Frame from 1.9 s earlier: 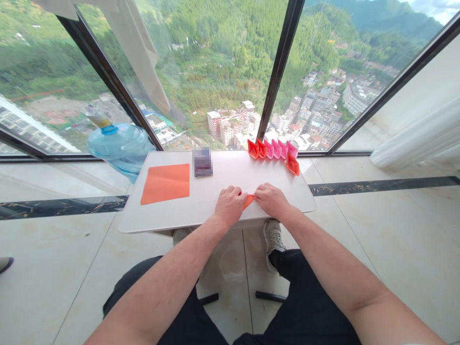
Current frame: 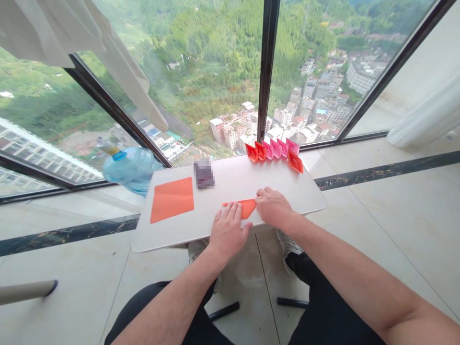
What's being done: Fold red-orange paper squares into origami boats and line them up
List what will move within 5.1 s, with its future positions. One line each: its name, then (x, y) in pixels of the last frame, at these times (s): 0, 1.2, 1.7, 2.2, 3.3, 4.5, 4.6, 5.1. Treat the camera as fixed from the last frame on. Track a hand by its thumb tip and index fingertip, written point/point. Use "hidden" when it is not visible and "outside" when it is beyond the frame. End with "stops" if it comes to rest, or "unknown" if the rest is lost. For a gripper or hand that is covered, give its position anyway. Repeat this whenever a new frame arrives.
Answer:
red-orange folded origami paper: (246, 208) (242, 209) (241, 209) (241, 210) (235, 187) (243, 200) (243, 199) (246, 194)
left hand: (248, 222)/(242, 205) (248, 225)/(242, 205) (249, 226)/(240, 204) (248, 224)/(235, 202) (231, 193)/(223, 194) (237, 203)/(245, 196) (237, 202)/(245, 197) (243, 193)/(246, 199)
right hand: (259, 205)/(259, 206) (249, 218)/(247, 209) (248, 218)/(245, 205) (248, 215)/(244, 205) (248, 197)/(251, 199) (249, 195)/(246, 192) (249, 195)/(248, 193) (251, 190)/(250, 192)

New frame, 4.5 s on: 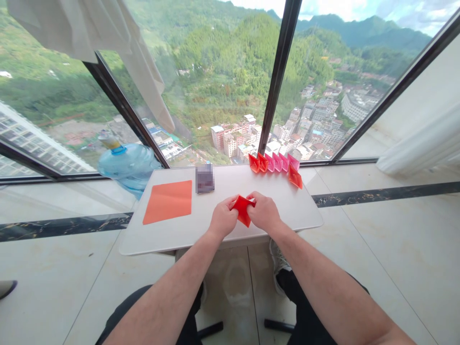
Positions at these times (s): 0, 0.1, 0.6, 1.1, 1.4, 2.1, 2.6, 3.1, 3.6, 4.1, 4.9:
red-orange folded origami paper: (243, 209) (242, 208) (246, 203) (243, 202) (241, 200) (240, 197) (239, 196) (240, 196) (235, 196) (242, 206) (242, 207)
left hand: (237, 212)/(246, 205) (237, 210)/(245, 206) (243, 201)/(246, 208) (238, 200)/(241, 193) (236, 202)/(239, 190) (237, 199)/(238, 194) (240, 200)/(238, 196) (241, 204)/(239, 195) (240, 201)/(236, 197) (243, 197)/(243, 198) (243, 200)/(243, 199)
right hand: (249, 205)/(246, 201) (249, 204)/(247, 202) (251, 200)/(250, 202) (253, 201)/(243, 188) (254, 199)/(240, 188) (248, 199)/(241, 189) (240, 200)/(238, 189) (240, 204)/(236, 190) (242, 203)/(237, 200) (245, 197)/(244, 198) (245, 197)/(244, 198)

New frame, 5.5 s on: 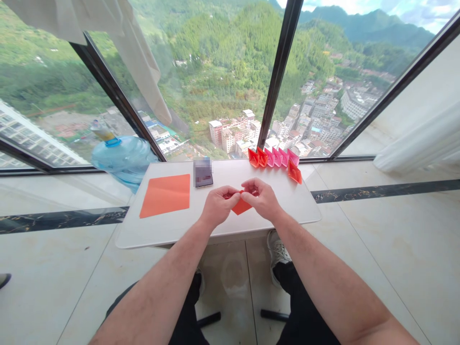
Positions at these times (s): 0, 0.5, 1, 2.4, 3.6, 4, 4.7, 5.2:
red-orange folded origami paper: (241, 204) (242, 204) (240, 200) (239, 198) (232, 200) (237, 184) (238, 179) (237, 184)
left hand: (243, 194)/(241, 197) (243, 195)/(242, 197) (243, 195)/(239, 193) (235, 190)/(229, 191) (229, 189)/(226, 190) (227, 180)/(224, 181) (235, 186)/(231, 189) (232, 183)/(230, 184)
right hand: (242, 194)/(243, 190) (243, 193)/(242, 189) (245, 191)/(246, 192) (248, 192)/(248, 195) (244, 197)/(247, 200) (247, 193)/(250, 195) (247, 188)/(250, 192) (244, 191)/(248, 196)

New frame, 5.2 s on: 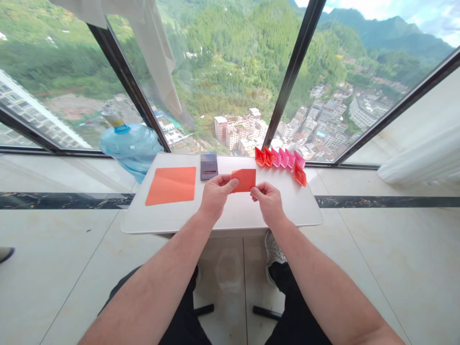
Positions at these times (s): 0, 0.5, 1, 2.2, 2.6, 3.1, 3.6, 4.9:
red-orange folded origami paper: (244, 180) (240, 183) (240, 189) (243, 195) (244, 200) (245, 200) (244, 196) (246, 204)
left hand: (240, 179)/(237, 180) (239, 181)/(236, 180) (241, 189)/(244, 189) (245, 196)/(249, 198) (247, 196)/(246, 197) (246, 197)/(243, 197) (246, 193)/(241, 191) (247, 191)/(244, 194)
right hand: (250, 188)/(254, 193) (244, 191)/(248, 196) (248, 189)/(244, 187) (248, 193)/(245, 192) (248, 191)/(247, 193) (249, 191)/(250, 194) (248, 193)/(249, 196) (246, 193)/(248, 198)

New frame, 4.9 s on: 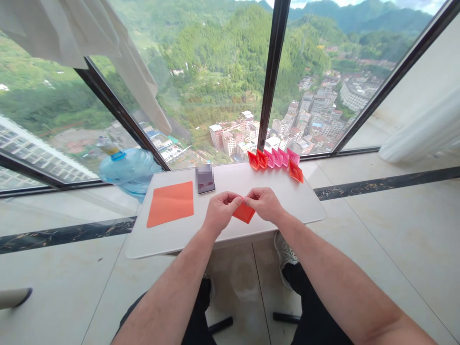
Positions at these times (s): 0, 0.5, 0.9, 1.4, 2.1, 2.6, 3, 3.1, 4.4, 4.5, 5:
left hand: (243, 198)/(241, 201) (241, 196)/(237, 187) (235, 209)/(241, 207) (239, 213)/(243, 206) (237, 206)/(237, 209) (235, 205)/(236, 209) (233, 209)/(236, 207) (233, 208)/(236, 208) (231, 201)/(232, 202) (230, 202)/(231, 201) (232, 202)/(237, 203)
right hand: (243, 200)/(246, 205) (247, 193)/(249, 200) (254, 203)/(249, 197) (254, 207)/(249, 206) (255, 202)/(249, 203) (256, 201)/(252, 204) (256, 201)/(252, 204) (256, 201)/(251, 204) (254, 198)/(252, 198) stops

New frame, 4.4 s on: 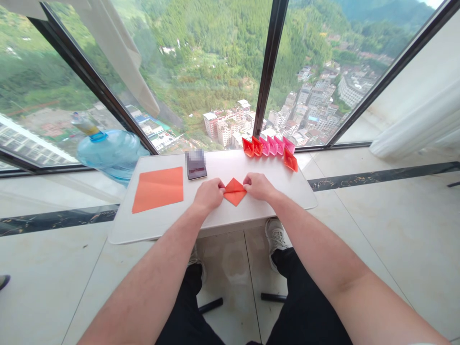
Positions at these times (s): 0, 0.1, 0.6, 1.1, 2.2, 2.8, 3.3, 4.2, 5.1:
left hand: (222, 189)/(223, 190) (222, 190)/(223, 189) (224, 190)/(229, 191) (228, 200)/(236, 194) (243, 209)/(237, 193) (242, 206)/(235, 191) (238, 206)/(235, 192) (230, 187)/(227, 188) (222, 184)/(224, 181)
right hand: (247, 187)/(244, 187) (247, 187)/(245, 187) (245, 187)/(244, 186) (245, 187)/(243, 188) (246, 203)/(239, 194) (248, 200)/(243, 198) (246, 194)/(241, 193) (241, 186)/(241, 189) (242, 186)/(236, 182)

